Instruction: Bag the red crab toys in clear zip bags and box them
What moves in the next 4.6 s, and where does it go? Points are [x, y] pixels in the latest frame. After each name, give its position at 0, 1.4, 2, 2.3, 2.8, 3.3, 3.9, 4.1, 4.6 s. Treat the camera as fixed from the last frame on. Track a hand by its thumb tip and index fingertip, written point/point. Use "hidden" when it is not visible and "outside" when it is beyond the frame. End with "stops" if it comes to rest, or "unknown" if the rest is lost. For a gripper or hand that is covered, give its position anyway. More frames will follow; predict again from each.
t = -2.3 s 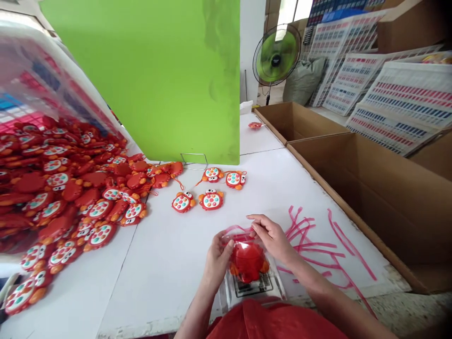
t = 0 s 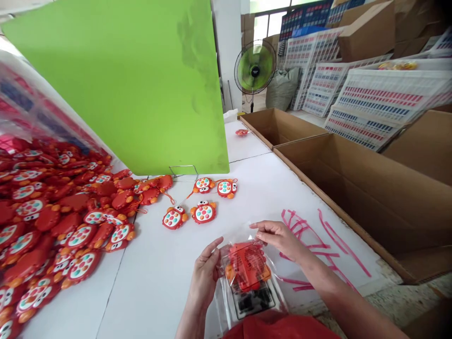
red crab toy: [247, 265] [334, 198] hidden hidden hidden hidden hidden hidden hidden
red crab toy: [225, 188] [225, 188] [248, 206] [263, 229] [238, 240] [243, 253] [248, 286] stops
clear plastic bag: [246, 263] [334, 198] hidden hidden hidden hidden hidden hidden hidden
pink adhesive backing strip: hidden hidden hidden hidden hidden hidden [235, 250] [234, 250] [225, 253]
left hand: [222, 249]/[223, 242] [239, 260]/[240, 262] [241, 262]/[243, 259] [242, 260]/[228, 240] [242, 261]/[245, 259] [238, 258]/[241, 261] [231, 257]/[226, 250] [225, 258]/[218, 249] [234, 256]/[237, 250]
right hand: [257, 235]/[250, 230] [230, 198]/[228, 187] [252, 214]/[245, 197] [267, 229]/[258, 216] [237, 238]/[230, 225] [243, 228]/[240, 231] [250, 239]/[244, 232] [252, 238]/[246, 229] [234, 248]/[222, 242]

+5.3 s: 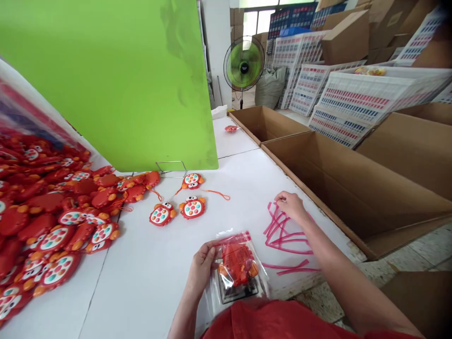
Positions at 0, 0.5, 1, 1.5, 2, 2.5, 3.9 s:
red crab toy: [237, 263] [237, 261] [234, 261] [235, 263] [233, 261] [241, 250] hidden
red crab toy: [192, 207] [192, 207] [192, 207] [192, 207] [192, 207] [192, 207] [216, 216]
clear plastic bag: [237, 263] [236, 262] [232, 262] [232, 265] [230, 261] [233, 250] hidden
left hand: [218, 246]/[221, 244] [219, 246]/[222, 245] [213, 248]/[214, 253] [207, 251]/[207, 254] [197, 248]/[197, 263] [212, 245]/[206, 244] [221, 253]/[221, 254]
right hand: [280, 201]/[275, 201] [302, 192]/[300, 176] [237, 237]/[233, 236] [246, 235]/[239, 234] [244, 222]/[236, 229] [249, 226]/[251, 236] [221, 223]/[208, 212]

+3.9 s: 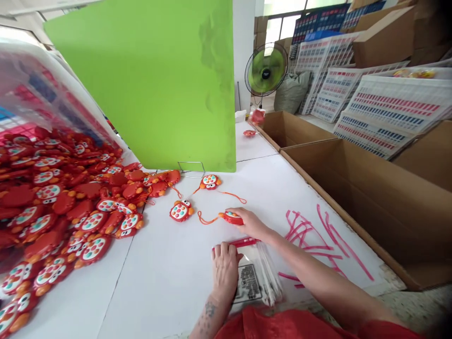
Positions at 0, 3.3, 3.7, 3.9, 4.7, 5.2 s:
red crab toy: [232, 218] [244, 244] [244, 245] [245, 245] [242, 248] [250, 279]
left hand: [235, 255]/[235, 255] [240, 249]/[239, 248] [241, 250]/[237, 247] [240, 249]/[237, 247] [239, 250]/[239, 253] [237, 249]/[237, 250]

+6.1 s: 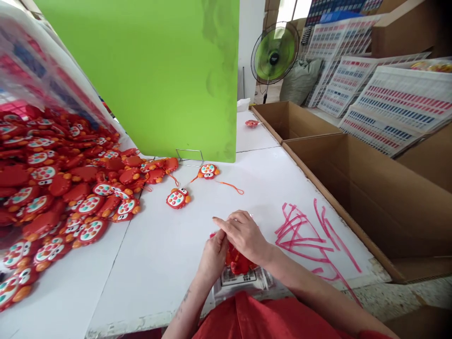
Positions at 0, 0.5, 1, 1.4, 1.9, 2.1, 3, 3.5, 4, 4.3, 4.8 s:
red crab toy: [240, 260] [239, 254] [240, 253] [240, 251] [241, 251] [244, 254] [340, 171] hidden hidden hidden hidden
red crab toy: [208, 170] [208, 170] [208, 170] [208, 170] [208, 170] [208, 170] [208, 170] [208, 170] [208, 170] [218, 179] [221, 196]
red crab toy: [177, 199] [177, 199] [177, 199] [177, 199] [177, 199] [177, 199] [177, 199] [181, 200] [200, 218] stops
clear plastic bag: [240, 256] [239, 254] [239, 254] [237, 247] [239, 251] [239, 252] [340, 171] hidden hidden hidden hidden
pink adhesive backing strip: [258, 219] [281, 213] hidden hidden hidden hidden hidden hidden hidden hidden hidden
left hand: [229, 235]/[232, 241] [221, 235]/[224, 234] [227, 236]/[226, 242] [218, 231]/[218, 236] [217, 238]/[219, 238] [211, 239]/[209, 249] [231, 244]/[233, 245] [190, 201]/[182, 190] [206, 223]/[201, 207] [206, 224]/[201, 208] [209, 225]/[202, 209]
right hand: [226, 228]/[210, 221] [286, 198]/[280, 193] [288, 201]/[276, 186] [253, 221]/[248, 221] [259, 226]/[255, 227] [260, 221]/[258, 225] [255, 208]/[249, 202] [228, 195]/[228, 184] [250, 198]/[249, 190] [225, 182]/[229, 171] [230, 201]/[221, 190]

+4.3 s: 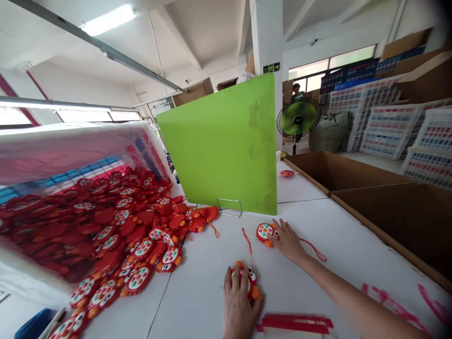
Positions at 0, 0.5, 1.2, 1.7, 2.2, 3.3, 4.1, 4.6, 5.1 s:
red crab toy: [266, 234] [276, 257] [352, 331] [328, 313] [309, 304] outside outside outside outside
clear plastic bag: [295, 331] [295, 331] outside outside outside outside outside outside outside
pink adhesive backing strip: hidden hidden hidden hidden hidden [294, 310] [274, 301] [333, 288] [351, 295]
left hand: [253, 292]/[247, 267] [258, 296]/[249, 270] outside [299, 336]/[297, 334] outside [291, 328]/[284, 322] [290, 328]/[294, 321] [280, 318]/[281, 314] [279, 315]/[278, 312]
right hand: [271, 236]/[274, 224] [280, 264]/[268, 247] [340, 288]/[330, 273] [322, 303]/[314, 288] [297, 299]/[292, 285] [313, 307]/[301, 293] [292, 313]/[274, 297] [348, 275]/[341, 272] [374, 280]/[354, 270]

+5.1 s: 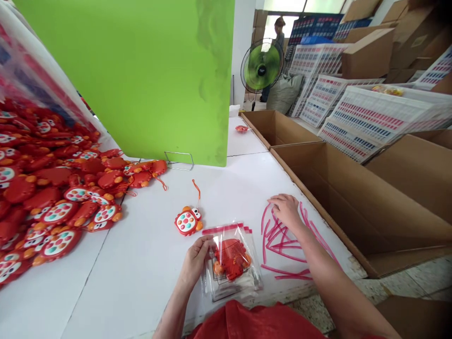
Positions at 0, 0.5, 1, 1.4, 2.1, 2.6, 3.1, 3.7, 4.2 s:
red crab toy: [232, 258] [230, 259] [232, 255] [238, 251] hidden hidden hidden hidden hidden
red crab toy: [188, 221] [188, 221] [188, 221] [188, 221] [187, 223] [214, 207] [233, 217] [226, 222] [226, 241]
left hand: [212, 240]/[214, 239] [214, 242]/[215, 245] [209, 244]/[213, 241] [209, 240]/[209, 255] [219, 248]/[224, 240] [224, 245]/[226, 235] [228, 246]/[228, 235] [227, 246]/[229, 245] [223, 244]/[225, 241]
right hand: [278, 206]/[269, 202] [235, 227]/[234, 232] [242, 230]/[237, 231] [249, 225]/[244, 229] [191, 232]/[183, 218] [218, 215]/[210, 205] [238, 221]/[233, 211] [227, 218]/[223, 208] [219, 229]/[213, 226]

